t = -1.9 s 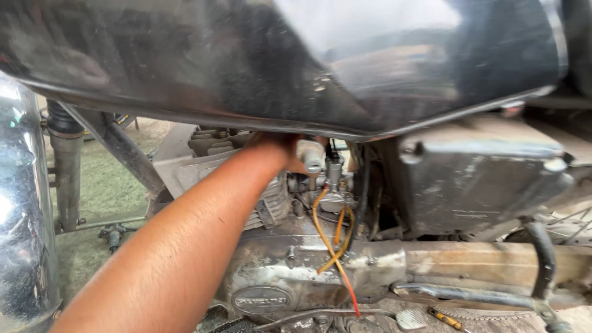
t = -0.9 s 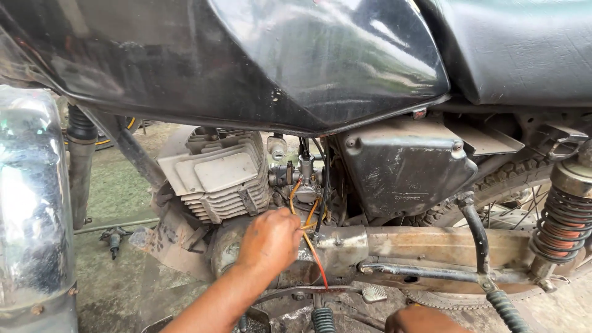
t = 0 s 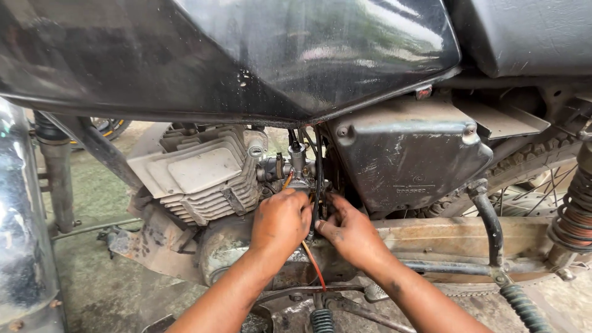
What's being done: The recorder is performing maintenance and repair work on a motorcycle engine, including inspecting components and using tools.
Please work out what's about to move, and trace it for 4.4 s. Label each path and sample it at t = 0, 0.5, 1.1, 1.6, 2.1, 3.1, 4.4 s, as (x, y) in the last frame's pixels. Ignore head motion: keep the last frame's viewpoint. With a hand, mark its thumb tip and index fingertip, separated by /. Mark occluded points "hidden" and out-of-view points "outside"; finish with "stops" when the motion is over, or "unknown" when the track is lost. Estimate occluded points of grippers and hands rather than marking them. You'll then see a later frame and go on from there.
yellow rubber hose: (313, 213) (328, 204) (343, 209) (348, 209) (348, 206) (337, 223) (337, 223)
left hand: (309, 207)/(304, 209) (309, 201)/(309, 193) (308, 208)/(308, 199) (294, 220)/(293, 212) (277, 226)/(276, 218) (254, 259)/(227, 251) (256, 289)/(235, 277)
right hand: (320, 227)/(326, 199) (327, 211)/(335, 214) (362, 236)/(358, 224) (372, 229)/(365, 219) (371, 230)/(388, 223) (397, 307)/(392, 311) (328, 288)/(327, 282)

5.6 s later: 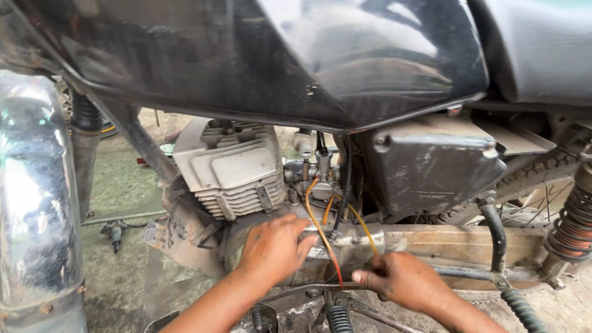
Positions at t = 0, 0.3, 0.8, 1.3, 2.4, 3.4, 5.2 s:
yellow rubber hose: (364, 227) (369, 213) (365, 211) (358, 212) (367, 194) (370, 196) (360, 189)
left hand: (313, 239)/(308, 227) (329, 226)/(322, 221) (329, 208)/(331, 205) (340, 210)/(339, 207) (338, 212)/(346, 205) (338, 210)/(341, 202) (273, 251)/(273, 234)
right hand: (352, 279)/(365, 279) (375, 233)/(399, 254) (358, 234)/(350, 226) (354, 213)/(347, 216) (355, 203)/(351, 207) (370, 203)/(369, 199) outside

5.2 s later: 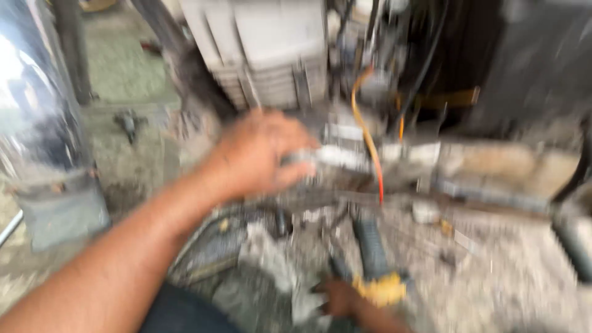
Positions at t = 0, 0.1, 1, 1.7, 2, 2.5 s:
grey cloth rag: (287, 273) (260, 249) (301, 202) (377, 203) (305, 211) (295, 207)
left hand: (309, 173)/(309, 151) (307, 181)/(307, 161) (301, 167)/(321, 168) (353, 203)/(322, 145) (303, 156)/(314, 153) (286, 150)/(306, 164)
right hand: (316, 316)/(310, 298) (285, 280)/(281, 264) (289, 240)/(287, 222) (327, 213)/(340, 159) (291, 225)/(298, 172) (298, 212)/(316, 167)

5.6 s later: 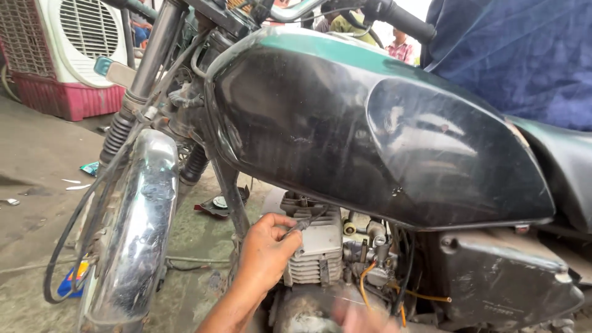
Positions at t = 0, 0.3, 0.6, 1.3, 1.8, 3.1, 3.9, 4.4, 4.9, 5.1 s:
dark spark plug cap: (294, 230) (301, 241) (291, 238) (298, 231) (299, 241) (265, 234) (265, 196) (275, 211) (284, 227) (277, 237)
left hand: (300, 235)/(294, 227) (296, 238)/(293, 233) (304, 251)/(293, 228) (295, 231)/(278, 207) (290, 236)/(290, 229) (278, 234)/(271, 232) (277, 239)/(290, 207) (293, 220)/(274, 228) (286, 225)/(285, 246) (284, 223)/(276, 239)

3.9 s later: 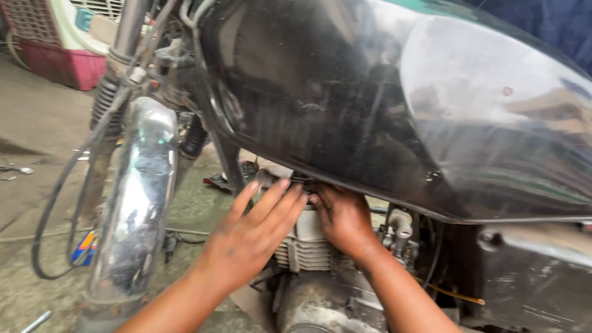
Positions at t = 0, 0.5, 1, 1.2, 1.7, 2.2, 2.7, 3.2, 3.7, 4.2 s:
dark spark plug cap: (271, 179) (282, 197) (292, 215) (284, 226) (284, 227) (284, 228) (284, 229) (296, 204) (277, 239) (273, 212)
left hand: (284, 229)/(300, 194) (303, 208)/(281, 215) (295, 213)/(293, 237) (292, 211)/(282, 228) (288, 212)/(275, 225) (290, 216)/(285, 181) (296, 216)/(297, 234) (297, 214)/(289, 203) (293, 216)/(291, 229) (268, 234)/(256, 196)
right hand: (312, 198)/(312, 185) (307, 202)/(307, 192) (303, 211)/(300, 199) (305, 211)/(300, 199) (300, 209)/(298, 197) (304, 203)/(308, 197) (305, 209)/(305, 199) (305, 206)/(308, 198) (304, 212)/(305, 199) (308, 205)/(311, 198)

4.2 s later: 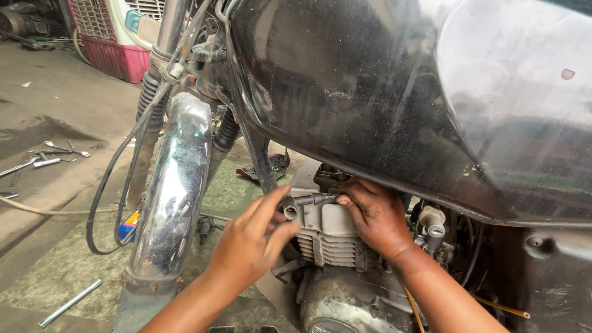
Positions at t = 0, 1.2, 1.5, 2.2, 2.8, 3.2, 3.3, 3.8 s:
dark spark plug cap: (301, 203) hidden hidden (313, 199) (312, 200) (309, 198) (287, 195) hidden
right hand: (336, 199)/(340, 192) (343, 198)/(350, 191) (346, 196)/(349, 188) (354, 202)/(353, 194) (352, 199)/(349, 190) (348, 201)/(346, 189) (348, 202)/(347, 189) (366, 206)/(353, 190)

